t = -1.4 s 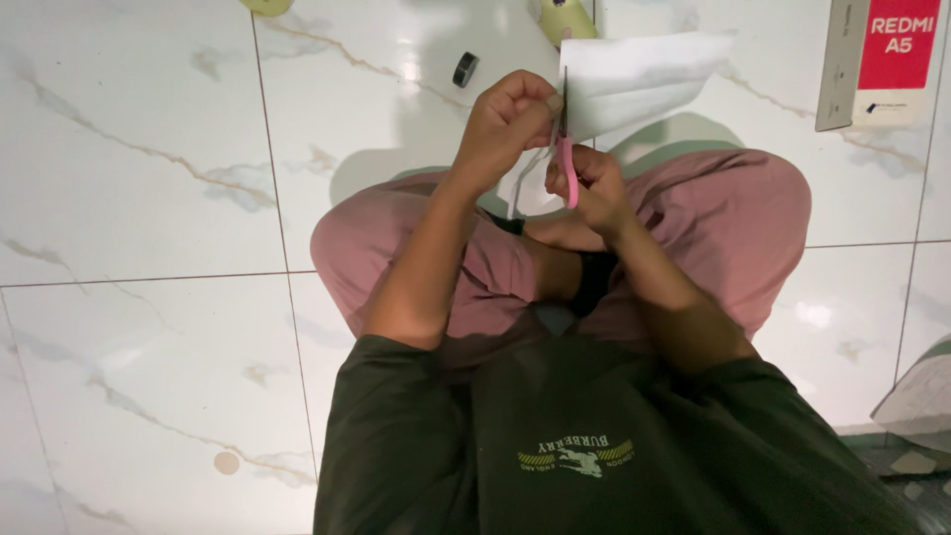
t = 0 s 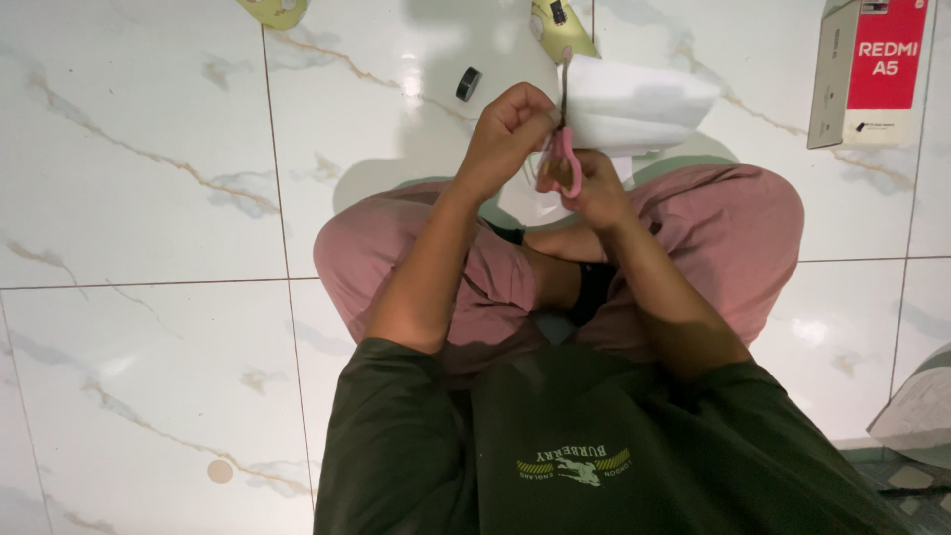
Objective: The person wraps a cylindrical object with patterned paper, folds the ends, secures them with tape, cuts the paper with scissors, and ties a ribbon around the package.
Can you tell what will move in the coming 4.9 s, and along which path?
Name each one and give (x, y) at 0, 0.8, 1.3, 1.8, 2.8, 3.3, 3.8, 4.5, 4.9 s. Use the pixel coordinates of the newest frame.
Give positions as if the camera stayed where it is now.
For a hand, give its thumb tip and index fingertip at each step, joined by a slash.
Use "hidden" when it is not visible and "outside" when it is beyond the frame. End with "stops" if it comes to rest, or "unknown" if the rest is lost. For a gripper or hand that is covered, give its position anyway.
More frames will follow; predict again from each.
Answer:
pink-handled scissors: (565, 134) (478, 148) (465, 158) (469, 147) stops
white sheet of paper: (636, 107) (436, 95) (429, 80) stops
thin paper ribbon strip: (538, 146) (358, 60) (441, 55) (560, 89) (612, 83) (618, 66) (613, 107) (610, 113) (596, 96)
yellow wrapped cylinder with black tape: (565, 33) (565, 33) (565, 33) (565, 33) (565, 33) (588, 45) (562, 70) (586, 85) (594, 86)
black tape roll: (468, 83) (468, 83) (468, 83) (468, 83) (474, 67) (525, 94) stops
left hand: (550, 115)/(552, 114) (379, 74)/(374, 74) (424, 50)/(426, 44) (542, 84)/(523, 55) (486, 76)/(473, 66) (531, 113)/(530, 83) (527, 90)/(535, 97) (528, 68)/(575, 91) (542, 82)/(585, 95)
right hand: (558, 180)/(556, 183) (481, 173)/(505, 153) (485, 158)/(486, 152) (554, 118)/(602, 60) (618, 56)/(625, 68) (584, 93)/(613, 82) (565, 110)/(562, 105) (631, 63)/(628, 100) (605, 62)/(608, 66)

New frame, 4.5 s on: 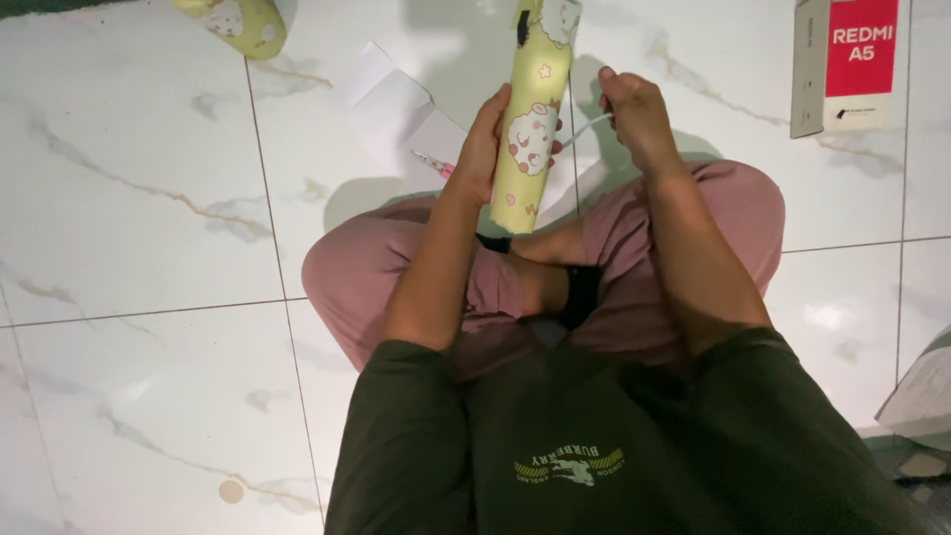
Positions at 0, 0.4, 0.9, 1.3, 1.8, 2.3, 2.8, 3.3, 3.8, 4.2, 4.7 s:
thin paper ribbon strip: (591, 122) (577, 106) (575, 115) (596, 142) (587, 115) (575, 78) (573, 119) (570, 128) (577, 123) (538, 117) (514, 98)
yellow wrapped cylinder with black tape: (533, 113) (545, 113) (545, 113) (565, 137) (546, 96) (549, 92) (549, 92) (550, 109) (559, 127) stops
left hand: (504, 86)/(553, 104) (519, 97)/(563, 108) (540, 105)/(531, 93) (568, 131)/(556, 108) (515, 74)/(553, 85) (512, 71)/(560, 78) (523, 87)/(544, 60) (545, 113)/(528, 82) (528, 118)/(538, 92) (530, 117)/(538, 77) (520, 107)/(472, 58)
right hand: (607, 72)/(608, 108) (582, 73)/(585, 76) (587, 115)/(582, 113) (635, 147)/(622, 131) (658, 112)/(650, 93) (580, 87)/(594, 72) (580, 109)/(571, 105) (583, 128)/(577, 123) (587, 120)/(582, 122) (611, 109)/(610, 96) (591, 181)/(602, 156)

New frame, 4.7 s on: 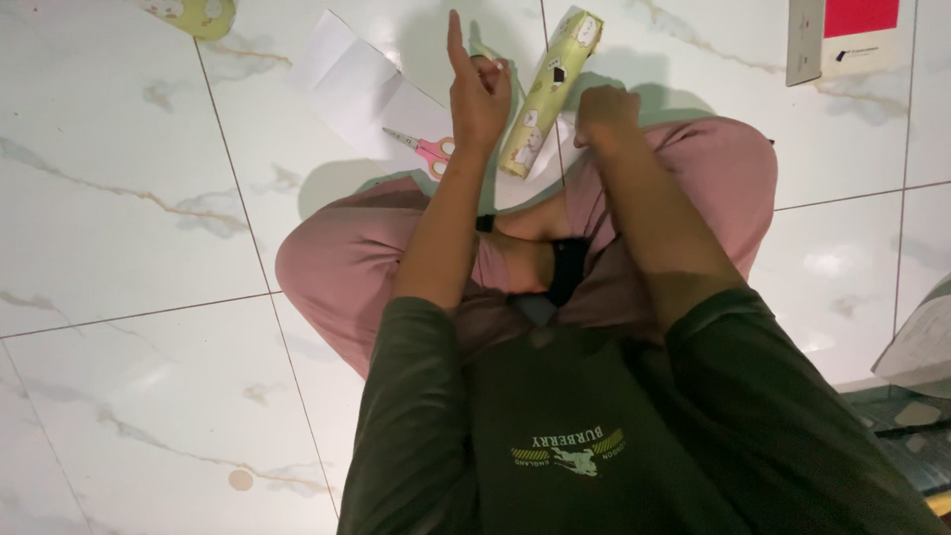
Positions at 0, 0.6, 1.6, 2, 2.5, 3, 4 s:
thin paper ribbon strip: (493, 59) (552, 96) (546, 92) (542, 98) (542, 97) (538, 96) (542, 86)
left hand: (500, 70)/(443, 17) (550, 105)/(542, 39) (538, 99)/(517, 50) (525, 97)/(520, 58) (538, 96)/(534, 88) (512, 96)/(517, 80) (533, 89)/(536, 78)
right hand: (582, 144)/(592, 118) (562, 99)/(571, 87) (541, 105)/(566, 74) (552, 98)/(565, 74) (553, 96)/(562, 79) (564, 105)/(561, 82) (548, 102)/(555, 90)

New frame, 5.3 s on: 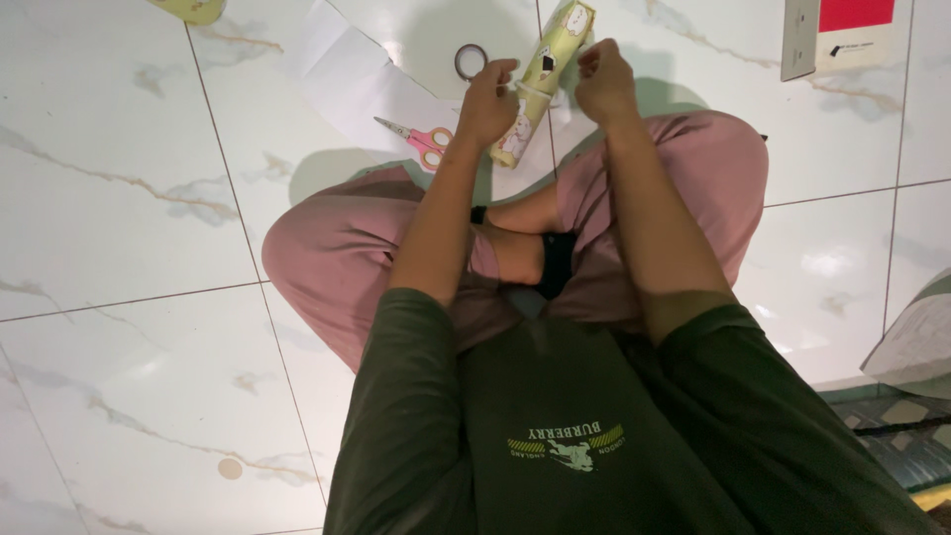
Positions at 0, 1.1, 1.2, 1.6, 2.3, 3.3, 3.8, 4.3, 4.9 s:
thin paper ribbon strip: (529, 91) (631, 58) (622, 65) (616, 66) (578, 46) (609, 89) (565, 68) (555, 79) (556, 71)
yellow wrapped cylinder with black tape: (539, 85) (516, 86) (515, 103) (528, 87) (531, 86) (528, 88) (514, 107) (508, 113) (508, 113)
left hand: (510, 95)/(512, 63) (496, 132)/(512, 77) (507, 106)/(514, 74) (537, 91)/(529, 58) (564, 79)/(522, 58) (541, 64)/(517, 67) (537, 108)/(497, 81) (536, 93)/(534, 76) (539, 87)/(546, 77)
right hand: (585, 79)/(585, 60) (672, 6)/(675, 9) (658, 18)/(663, 13) (658, 28)/outside (602, 40)/(608, 35) (586, 60)/(597, 56) (596, 56)/(604, 56) (579, 65)/(604, 66) (581, 50)/(599, 67)

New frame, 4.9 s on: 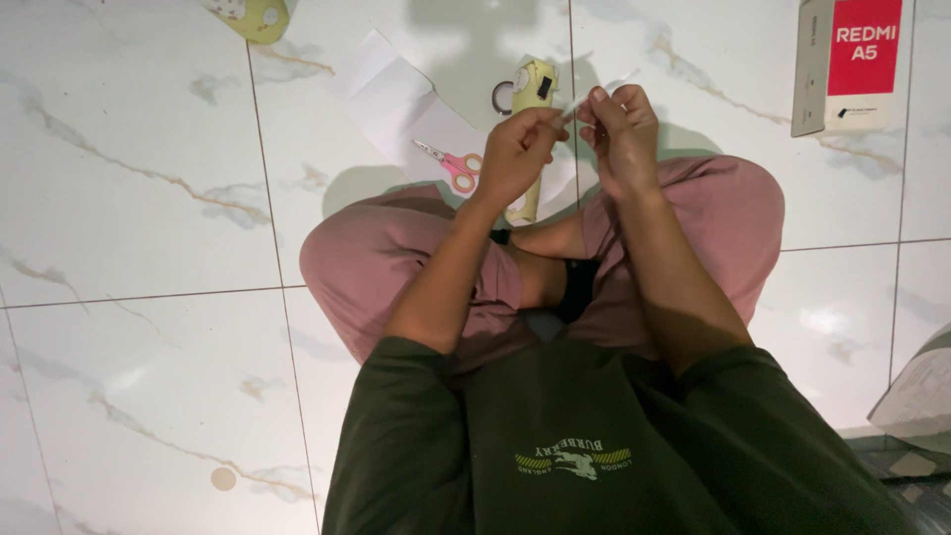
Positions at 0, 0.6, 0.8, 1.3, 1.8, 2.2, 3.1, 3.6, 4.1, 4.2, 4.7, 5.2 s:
thin paper ribbon strip: (574, 110) (571, 110) (570, 110) (568, 128) (570, 132) (557, 124) (556, 102) (555, 95) (551, 95) (551, 94) (563, 95) (559, 150)
left hand: (556, 123)/(563, 115) (556, 122)/(558, 109) (559, 118)/(560, 111) (557, 113)/(560, 113) (557, 113)/(562, 119) (545, 107)/(551, 107) (543, 98)/(544, 100) (547, 101)/(546, 94) (545, 99)/(542, 95) (546, 101)/(544, 98) (552, 104)/(557, 102) (546, 133)/(502, 97)
right hand: (598, 93)/(613, 108) (582, 113)/(575, 101) (575, 114)/(569, 97) (577, 114)/(575, 112) (576, 117)/(573, 106) (561, 106)/(564, 105) (553, 116)/(550, 116) (562, 103)/(562, 104) (554, 106)/(564, 100) (555, 107)/(563, 99) (570, 98)/(577, 99) (567, 140)/(563, 144)

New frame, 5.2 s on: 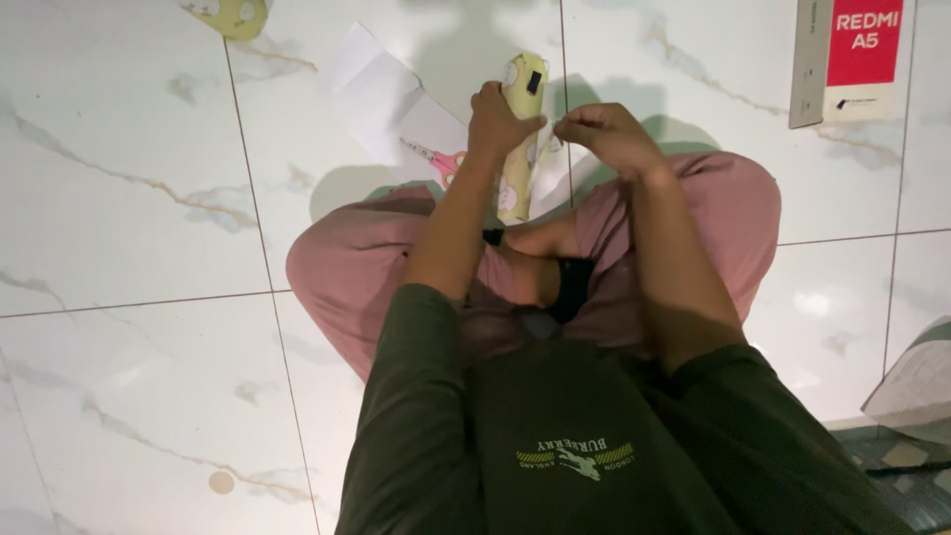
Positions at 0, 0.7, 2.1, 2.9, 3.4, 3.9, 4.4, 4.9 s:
thin paper ribbon strip: (554, 140) (560, 101) (550, 100) (537, 92) (531, 98) (439, 96) (387, 103) (399, 108)
yellow wrapped cylinder with black tape: (520, 138) (540, 134) (535, 107) (533, 106) (528, 114) (474, 119) (415, 73) (428, 80)
left hand: (541, 123)/(496, 87) (550, 113)/(528, 57) (515, 68)/(516, 40) (529, 93)/(511, 37) (521, 81)/(510, 35) (432, 55)/(445, 60) (382, 48)/(398, 17) (407, 63)/(422, 29)
right hand: (562, 129)/(558, 134) (569, 85)/(569, 83) (549, 91)/(551, 85) (543, 85)/(565, 56) (534, 76)/(549, 45) unknown

